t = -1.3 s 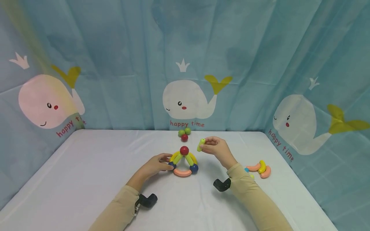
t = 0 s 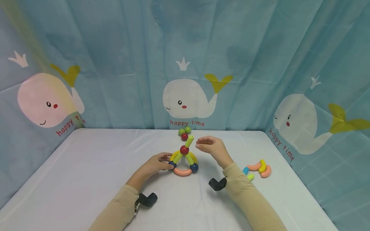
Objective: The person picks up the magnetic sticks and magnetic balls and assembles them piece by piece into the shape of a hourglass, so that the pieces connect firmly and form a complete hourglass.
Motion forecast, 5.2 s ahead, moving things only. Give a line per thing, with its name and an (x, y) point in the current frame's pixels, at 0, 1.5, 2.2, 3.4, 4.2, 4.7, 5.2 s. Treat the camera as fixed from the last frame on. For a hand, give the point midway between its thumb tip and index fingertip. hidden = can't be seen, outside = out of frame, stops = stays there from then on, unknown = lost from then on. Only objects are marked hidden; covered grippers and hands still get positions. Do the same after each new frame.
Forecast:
blue straight magnetic stick: (246, 171) (246, 171) (240, 174) (201, 146) (194, 148) (196, 148) (196, 146)
right hand: (193, 144) (243, 167) (237, 173) (199, 147) (191, 149) (194, 148) (194, 147)

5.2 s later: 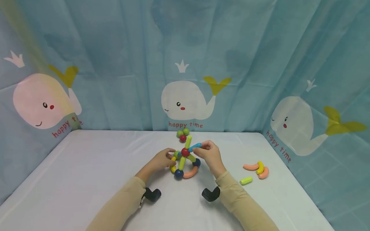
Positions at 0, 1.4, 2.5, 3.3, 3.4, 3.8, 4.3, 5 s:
light green straight magnetic stick: (188, 142) (179, 144) stops
blue straight magnetic stick: (195, 147) (188, 144) stops
red magnetic ball: (183, 139) (183, 139) (183, 139) (183, 139) (183, 139) (183, 138) (183, 138) (185, 130)
left hand: (172, 159) (165, 167) (167, 166) (173, 141) (174, 142) (176, 145) stops
right hand: (192, 148) (184, 144) (183, 147) (184, 137) (183, 137) (181, 139) (177, 140) (182, 130)

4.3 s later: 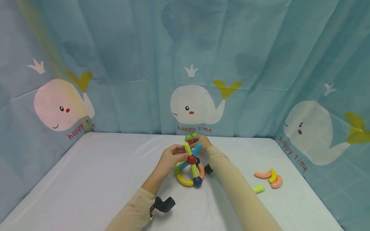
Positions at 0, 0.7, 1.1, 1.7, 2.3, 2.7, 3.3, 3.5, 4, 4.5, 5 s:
red magnetic ball: (191, 142) (193, 134) (187, 135) (185, 136) (184, 138) stops
green magnetic ball: (195, 135) (195, 135) (195, 135) (195, 135) (195, 135) (195, 135) (195, 135) (195, 135) (195, 136) (194, 138) (192, 143)
green magnetic ball: (188, 138) (188, 138) (188, 138) (188, 138) (188, 138) (188, 138) (188, 138) (188, 138) (188, 138) (189, 139) (180, 142)
right hand: (186, 144) (190, 134) (183, 134) (181, 136) (179, 138) (186, 131) (197, 133) (194, 135) (191, 135) (190, 138) (189, 143)

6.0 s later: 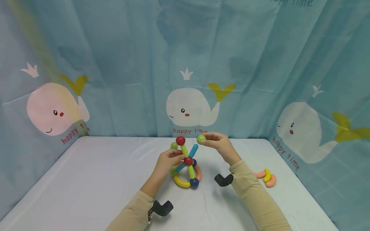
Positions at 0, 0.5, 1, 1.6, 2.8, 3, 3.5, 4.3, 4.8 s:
blue straight magnetic stick: (193, 151) (193, 151) (193, 151) (193, 151) (203, 151) (199, 150) (196, 151) stops
green magnetic ball: (201, 139) (199, 141) (204, 148) (204, 148) (213, 145) (208, 143) (202, 142) stops
right hand: (198, 139) (195, 140) (210, 139) (211, 161) (207, 145) (203, 143) (197, 142) (201, 140) (257, 152)

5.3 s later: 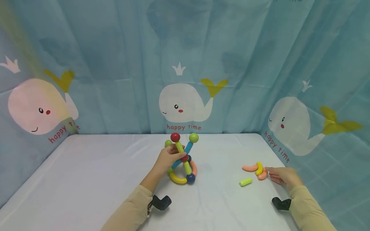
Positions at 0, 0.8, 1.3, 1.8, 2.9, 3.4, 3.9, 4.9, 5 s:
pink curved magnetic stick: (264, 175) (237, 153) (221, 139) (201, 127) (189, 129) (187, 131) stops
left hand: (181, 150) (181, 151) (180, 151) (181, 151) (177, 147) (177, 148) (177, 148) (175, 149) (172, 148)

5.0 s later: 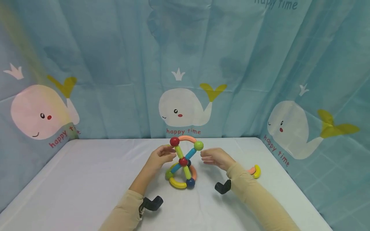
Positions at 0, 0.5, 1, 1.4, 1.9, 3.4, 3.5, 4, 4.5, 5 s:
blue straight magnetic stick: (191, 153) (191, 153) (190, 153) (190, 149) (191, 148) (191, 148) (191, 148) (191, 148) (191, 148) (188, 145)
green magnetic ball: (199, 146) (199, 146) (198, 145) (197, 141) (197, 139) (197, 139) (197, 139) (197, 139) (197, 139) (189, 140)
green magnetic ball: (168, 147) (168, 147) (168, 148) (167, 151) (159, 179) (176, 193) stops
light green straight magnetic stick: (246, 185) (246, 185) (246, 185) (246, 185) (246, 185) (230, 173) (223, 168) (196, 154) (188, 152) (187, 152)
left hand: (171, 151) (162, 145) (164, 145) (164, 151) (158, 179) (168, 174) stops
right hand: (198, 154) (192, 175) (188, 177) (189, 174) (196, 171) (225, 174) (217, 169) (189, 154) (182, 152) (183, 153)

